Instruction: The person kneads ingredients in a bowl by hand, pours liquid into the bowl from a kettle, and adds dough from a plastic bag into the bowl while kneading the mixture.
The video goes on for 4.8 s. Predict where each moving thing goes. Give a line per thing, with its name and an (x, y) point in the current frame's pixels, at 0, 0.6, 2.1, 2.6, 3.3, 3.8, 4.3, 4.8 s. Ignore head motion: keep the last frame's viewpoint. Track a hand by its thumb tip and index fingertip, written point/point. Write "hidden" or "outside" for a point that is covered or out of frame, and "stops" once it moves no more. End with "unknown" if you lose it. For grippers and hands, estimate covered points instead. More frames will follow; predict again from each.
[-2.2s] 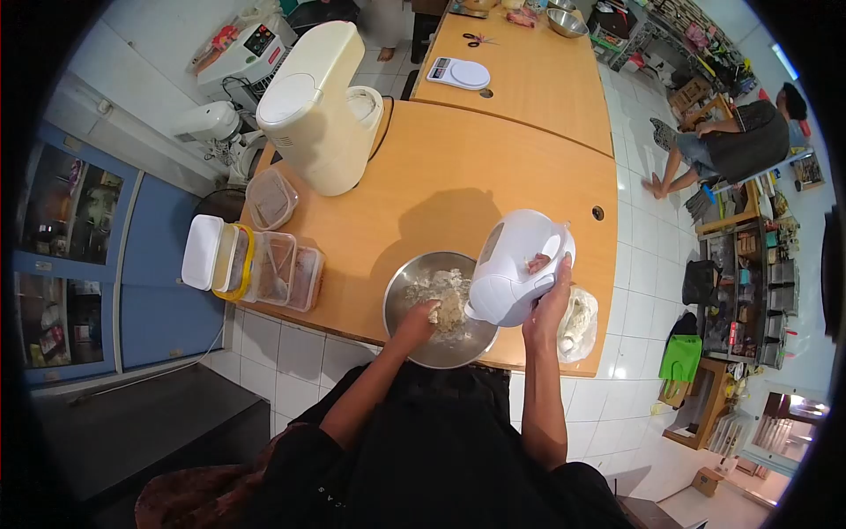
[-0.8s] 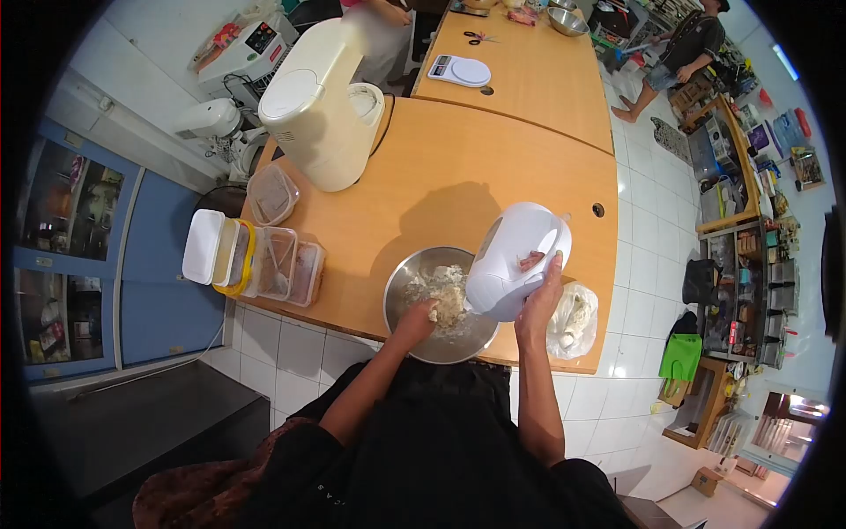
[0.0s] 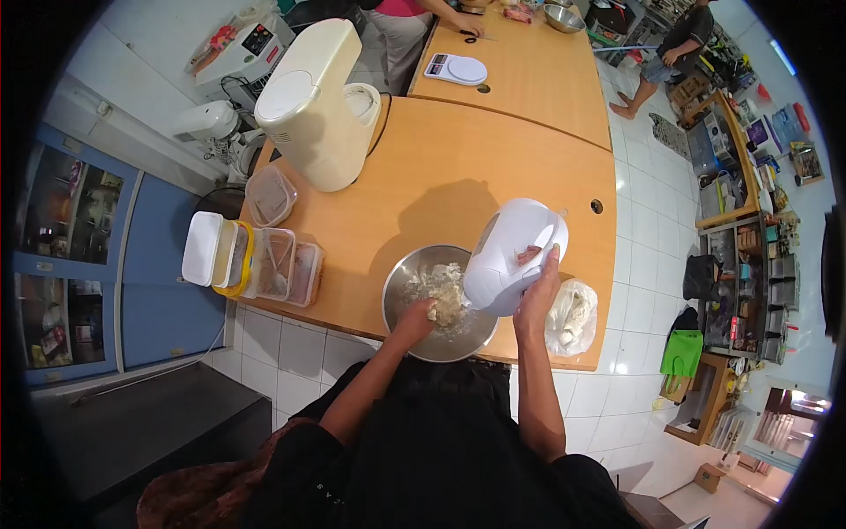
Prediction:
white electric kettle: (514, 257) (513, 238) (496, 225) stops
small clear plastic bag of flour: (572, 315) (572, 315) (572, 315) (580, 323) (469, 313) (457, 311) (440, 323) (439, 324)
lump of floury dough: (443, 302) (444, 301) (452, 301) (452, 300) (458, 293) stops
right hand: (559, 253)/(525, 258) (573, 225)/(554, 220) (574, 333)/(577, 323) (592, 322)/(594, 319) (492, 307)/(492, 304) (476, 301)/(473, 302) (458, 310)/(441, 307) (448, 314)/(433, 315)

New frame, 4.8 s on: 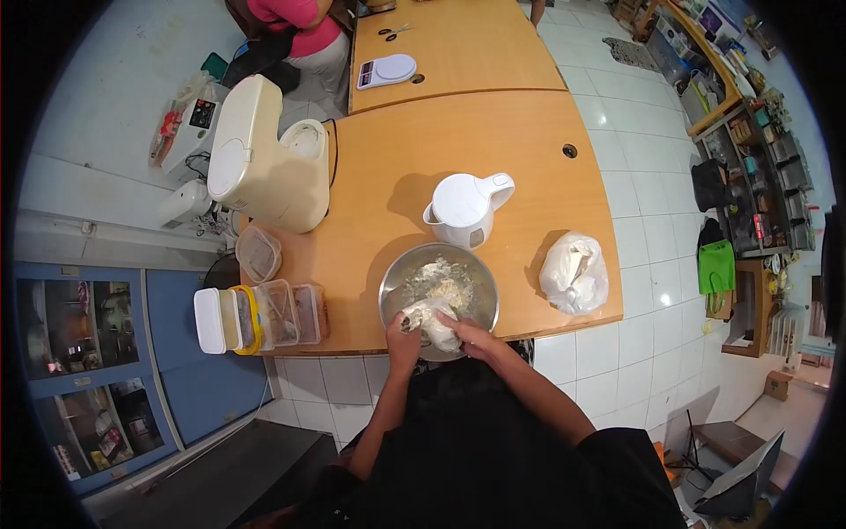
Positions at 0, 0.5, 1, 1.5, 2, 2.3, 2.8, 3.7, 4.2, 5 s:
small clear plastic bag of flour: (435, 324) (433, 325) (414, 327) (417, 341) (432, 337) (433, 327) (423, 321) (416, 335) (431, 333) (428, 334)
left hand: (417, 320)/(417, 313) (417, 325)/(417, 314) (397, 326)/(397, 317) (399, 339)/(399, 331) (418, 329)/(418, 319) (417, 318)/(417, 307) (404, 313)/(404, 301) (397, 332)/(397, 322) (411, 323)/(410, 313) (411, 325)/(408, 312)
right hand: (440, 312)/(431, 316) (438, 312)/(427, 321) (418, 312)/(407, 321) (419, 326)/(408, 337) (440, 321)/(424, 327) (442, 309)/(424, 313) (432, 300)/(414, 306) (423, 317)/(408, 327) (438, 312)/(420, 321) (437, 314)/(417, 322)

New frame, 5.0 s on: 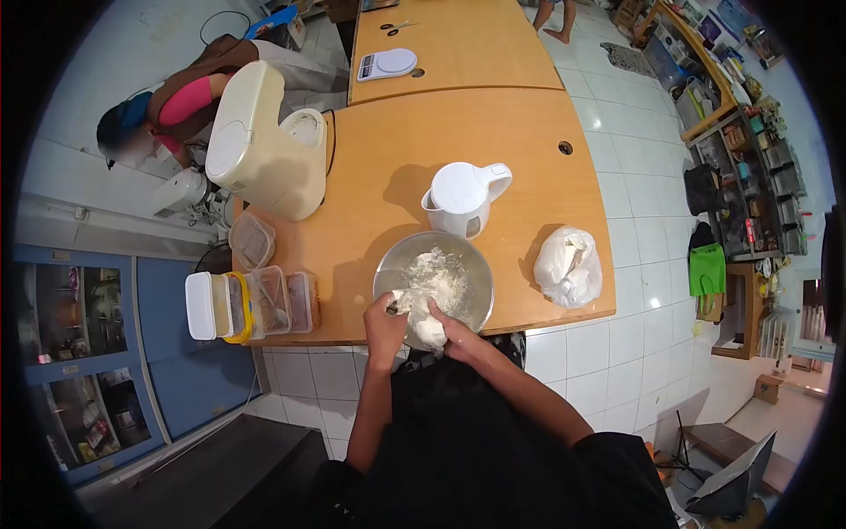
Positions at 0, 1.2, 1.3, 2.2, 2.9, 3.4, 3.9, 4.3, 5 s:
small clear plastic bag of flour: (423, 321) (436, 310) (435, 310) (426, 315) (423, 315) (424, 313) (425, 313) (425, 314) (429, 306)
left hand: (407, 310)/(404, 298) (416, 292)/(414, 279) (415, 291)/(414, 279) (400, 304)/(404, 289) (396, 310)/(398, 295) (396, 307)/(395, 297) (383, 300)/(382, 290) (387, 302)/(384, 289) (395, 306)/(391, 290)
right hand: (433, 301)/(413, 309) (443, 284)/(421, 289) (443, 284)/(421, 290) (432, 292)/(413, 298) (428, 295)/(417, 304) (430, 294)/(418, 300) (435, 294)/(422, 301) (432, 302)/(428, 303) (445, 314)/(446, 298)

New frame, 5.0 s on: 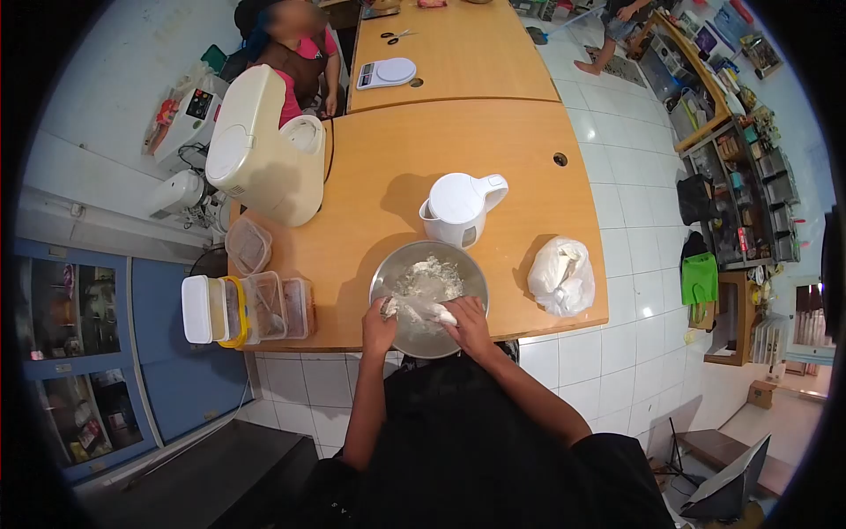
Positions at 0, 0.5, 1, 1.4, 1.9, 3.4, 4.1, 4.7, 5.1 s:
small clear plastic bag of flour: (426, 313) (560, 269) (564, 267) stops
lump of floury dough: (434, 283) (434, 283) (435, 296) (435, 300) (431, 293) (424, 305) (430, 312) (426, 299) (429, 305)
left hand: (391, 313)/(388, 297) (404, 315)/(403, 299) (430, 314)/(433, 275) (427, 307)/(435, 285) (434, 307)/(445, 288) (418, 306)/(433, 278) (426, 323)/(436, 310) (425, 309)/(438, 290) (426, 314)/(433, 291)
right hand: (442, 322)/(443, 306) (571, 268)/(579, 268) (557, 277)/(576, 269) (559, 288)/(589, 288) (481, 302)/(490, 282) (476, 304)/(481, 283) stops

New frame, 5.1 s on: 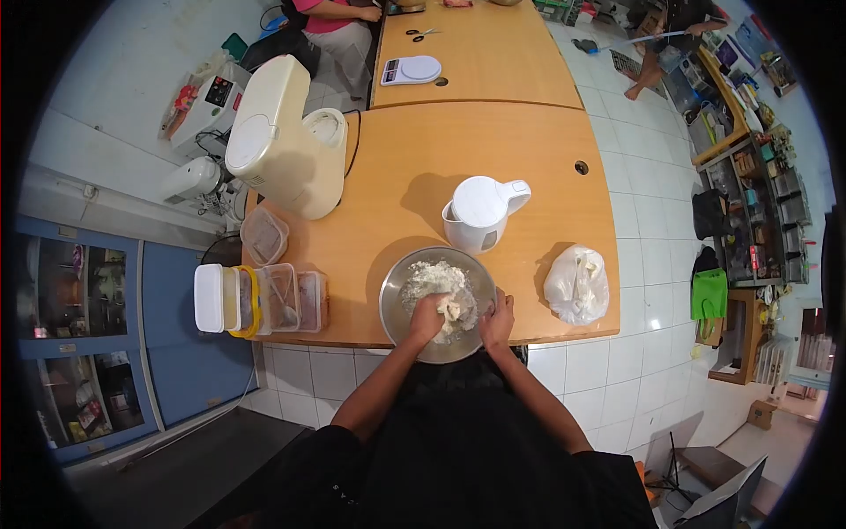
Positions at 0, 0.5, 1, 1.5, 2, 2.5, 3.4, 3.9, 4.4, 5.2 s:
lump of floury dough: (449, 308) (458, 311) (438, 307) (450, 314) (451, 301) (452, 308) (445, 304) (441, 289) (440, 292) (434, 300)
left hand: (441, 314)/(450, 292) (456, 327)/(471, 308) (426, 321)/(435, 293) (445, 320)/(452, 308) (443, 319)/(461, 285) (452, 316)/(465, 299) (433, 319)/(451, 288) (432, 310)/(446, 276) (441, 312)/(451, 288) (431, 328)/(441, 300)

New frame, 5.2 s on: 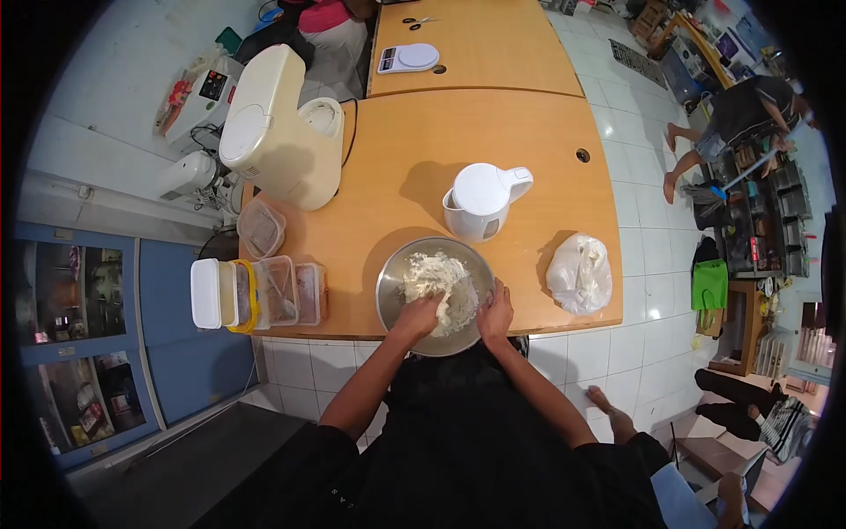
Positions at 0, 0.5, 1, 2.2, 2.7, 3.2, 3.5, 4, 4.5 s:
lump of floury dough: (435, 291) (434, 291) (444, 312) (448, 304) (449, 293) (440, 283) (444, 288) (451, 318) (434, 295)
left hand: (433, 319)/(443, 291) (422, 303)/(435, 277) (436, 322)/(448, 305) (444, 318)/(461, 299) (436, 313)/(452, 287) (431, 312)/(449, 289) (439, 305)/(450, 273) (444, 324)/(457, 312) (423, 304)/(437, 285)

